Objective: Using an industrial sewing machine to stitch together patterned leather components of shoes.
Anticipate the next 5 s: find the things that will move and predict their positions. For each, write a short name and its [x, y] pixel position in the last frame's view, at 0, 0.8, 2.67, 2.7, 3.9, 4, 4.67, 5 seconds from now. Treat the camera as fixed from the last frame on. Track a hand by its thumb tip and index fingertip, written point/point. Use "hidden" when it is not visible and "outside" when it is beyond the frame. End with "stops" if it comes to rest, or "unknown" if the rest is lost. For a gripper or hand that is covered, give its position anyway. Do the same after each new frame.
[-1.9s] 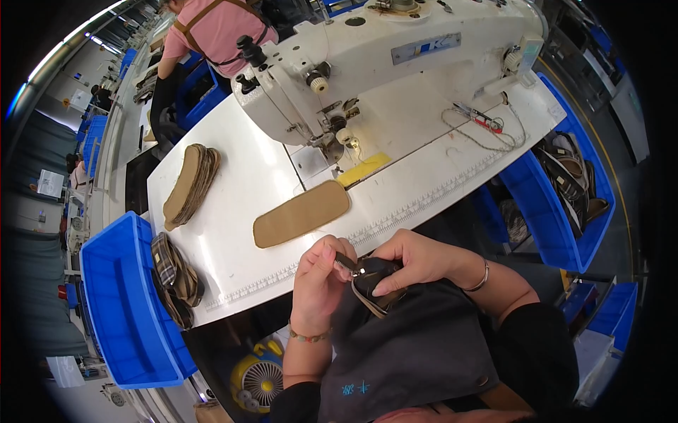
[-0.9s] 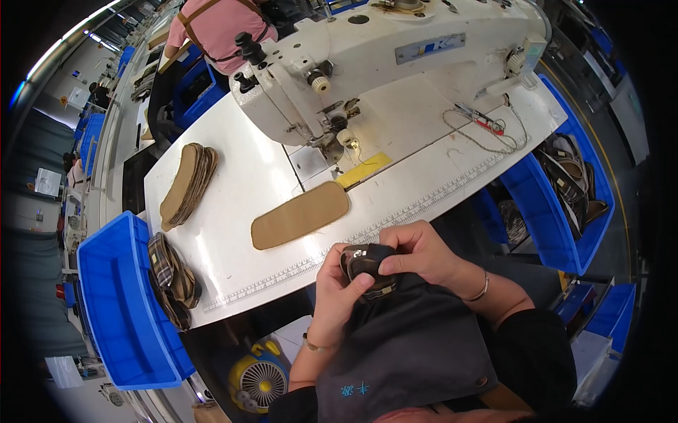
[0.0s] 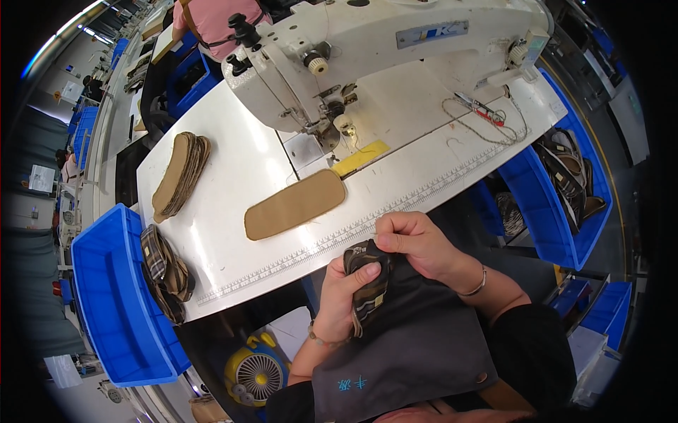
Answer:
dark plaid leather piece: [367, 280] [374, 269] [287, 201] stops
tan oval lining piece: [295, 204] [295, 204] [235, 188] [235, 187] [239, 186] stops
left hand: [376, 263]/[376, 253] [356, 245]/[365, 236] [313, 159]/[303, 152] [313, 159]/[304, 152] [312, 164]/[310, 149] stops
right hand: [376, 238]/[385, 250] [375, 222]/[372, 243] [348, 199]/[334, 185] [348, 200]/[335, 186] [343, 190]/[334, 180] [346, 191]/[335, 180] stops

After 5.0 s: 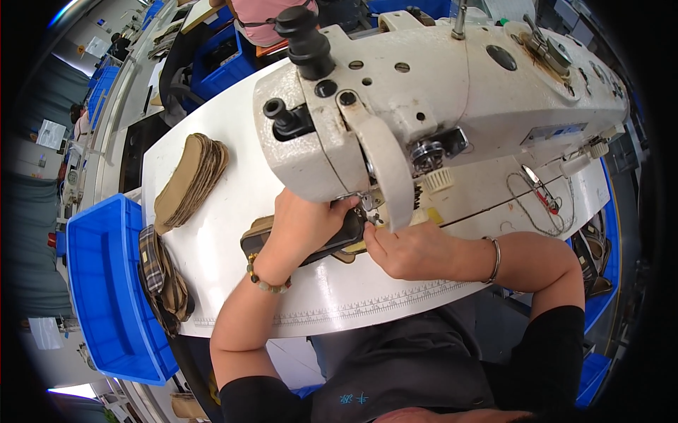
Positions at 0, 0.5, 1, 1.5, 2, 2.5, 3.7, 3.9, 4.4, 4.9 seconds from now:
dark plaid leather piece: [316, 243] [315, 246] [316, 237] [314, 232] [265, 237] [268, 234] [264, 237] [263, 236] [314, 253] [347, 263]
tan oval lining piece: [263, 223] [264, 224] [268, 215] [265, 211] [268, 212] [267, 212] [262, 214] [262, 213] [265, 235] [318, 274]
left hand: [348, 204]/[345, 186] [344, 204]/[341, 187] [335, 181]/[338, 174] [324, 183]/[330, 171] [359, 221]/[358, 203] [355, 205]/[352, 194] [349, 203]/[347, 195] [342, 199]/[341, 191] [338, 194]/[338, 183] [341, 201]/[332, 183]
right hand: [383, 243]/[373, 229] [385, 248]/[373, 227] [384, 229]/[388, 229] [385, 234]/[388, 229] [385, 222]/[376, 213] [377, 209]/[373, 204] [388, 229]/[398, 228] [387, 229]/[397, 227] [389, 228]/[396, 228] [389, 232]/[389, 228]

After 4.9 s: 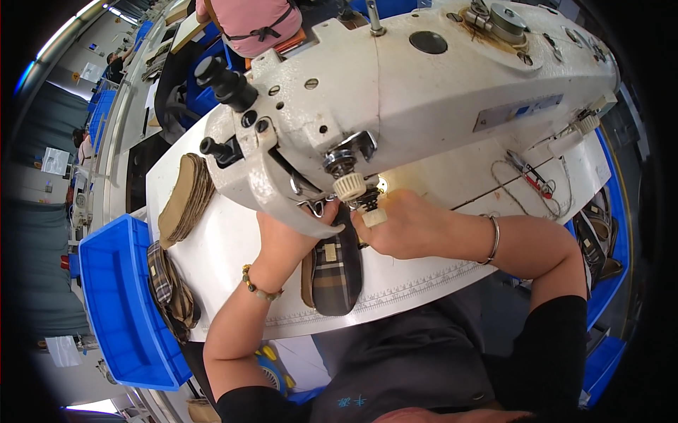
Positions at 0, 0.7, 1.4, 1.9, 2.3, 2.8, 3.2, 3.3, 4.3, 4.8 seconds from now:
dark plaid leather piece: [336, 264] [349, 271] [329, 270] [341, 268] [346, 274] [347, 263] [348, 267] [348, 267] [343, 230] [335, 232]
tan oval lining piece: [308, 277] [324, 278] [315, 249] [318, 255] hidden hidden hidden hidden hidden [354, 240]
left hand: [326, 205]/[316, 189] [327, 206]/[318, 194] [320, 200]/[316, 190] [326, 205]/[319, 188] [332, 243]/[346, 218] [329, 236]/[346, 215] [333, 255]/[351, 228] [334, 256]/[350, 228] [347, 290]/[356, 247] [335, 272]/[343, 245]
right hand: [374, 232]/[375, 227] [371, 240]/[375, 234] [375, 285]/[378, 270] [377, 272]/[375, 259] [381, 277]/[367, 250] [368, 268]/[366, 241] [374, 279]/[378, 263] [375, 279]/[380, 266] [380, 281]/[373, 260] [376, 275]/[373, 258]

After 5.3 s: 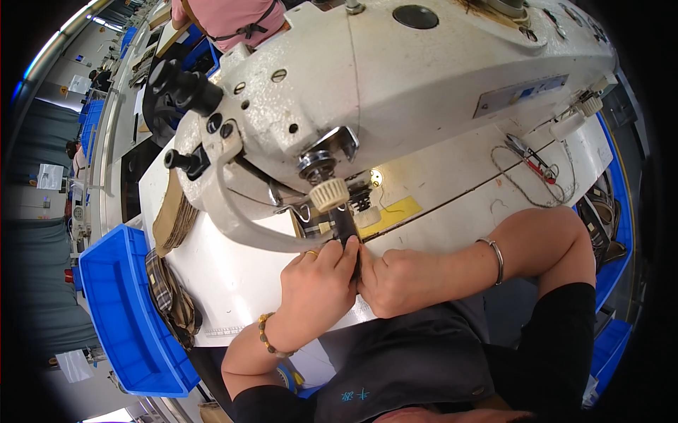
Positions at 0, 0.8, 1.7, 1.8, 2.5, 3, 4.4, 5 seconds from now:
dark plaid leather piece: [335, 227] [331, 219] [336, 210] [336, 210] [337, 214] [338, 217] [337, 214] hidden
left hand: [346, 273]/[356, 240] [349, 255]/[352, 230] [339, 237]/[342, 228] [340, 235]/[343, 228] [320, 223]/[320, 201] [321, 218]/[323, 203] [335, 221]/[326, 207] [332, 222]/[323, 208]
right hand: [378, 283]/[383, 270] [372, 276]/[373, 259] [371, 265]/[372, 248] [371, 265]/[371, 249] [366, 237]/[365, 231] [347, 209]/[353, 203] [360, 214]/[351, 207] [370, 238]/[368, 232]

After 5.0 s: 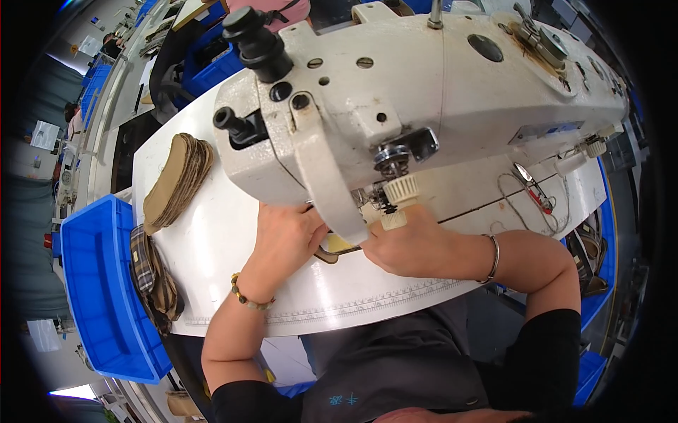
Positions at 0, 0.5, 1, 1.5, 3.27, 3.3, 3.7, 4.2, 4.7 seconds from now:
dark plaid leather piece: hidden hidden hidden hidden [337, 217] [338, 217] [312, 216] [278, 216] [245, 215]
left hand: [336, 222]/[329, 207] [338, 221]/[339, 203] [332, 201]/[325, 189] [341, 205]/[325, 182] [336, 212]/[334, 185] [336, 212]/[335, 185] [319, 200]/[316, 188] [312, 192]/[318, 171] [318, 196]/[309, 184]
right hand: [372, 242]/[371, 236] [373, 244]/[369, 235] [371, 236]/[360, 222] [368, 227]/[363, 218] [372, 224]/[362, 215] [371, 226]/[364, 218] [385, 231]/[357, 214] [383, 228]/[357, 212] [378, 233]/[383, 233]

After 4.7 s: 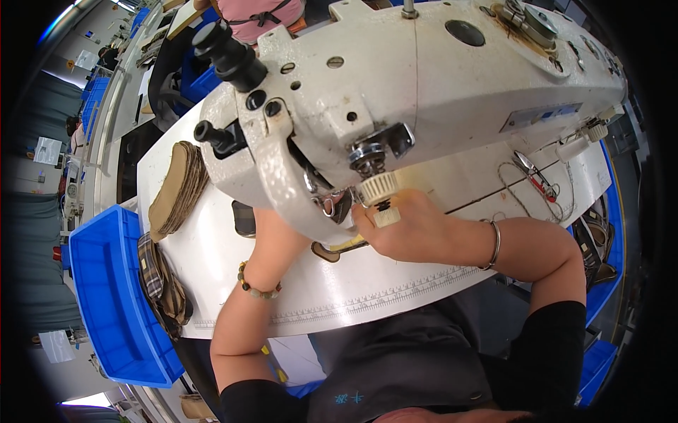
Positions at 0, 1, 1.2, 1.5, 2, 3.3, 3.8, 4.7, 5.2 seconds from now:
dark plaid leather piece: [247, 219] [248, 220] [244, 220] [248, 208] [243, 216] [247, 222] [245, 220] [257, 229] [253, 230]
left hand: [318, 196]/[308, 184] [328, 192]/[317, 185] [326, 205]/[321, 190] [315, 229]/[331, 212] [315, 213]/[332, 202] [312, 212]/[335, 200] [305, 207]/[316, 198] [333, 222]/[351, 205] [322, 222]/[333, 210]
right hand: [380, 229]/[384, 229] [374, 232]/[375, 226] [370, 231]/[363, 222] [371, 232]/[355, 219] [369, 236]/[372, 232] [376, 232]/[379, 232] [362, 220]/[350, 212] [362, 238]/[361, 234] [371, 241]/[363, 230]

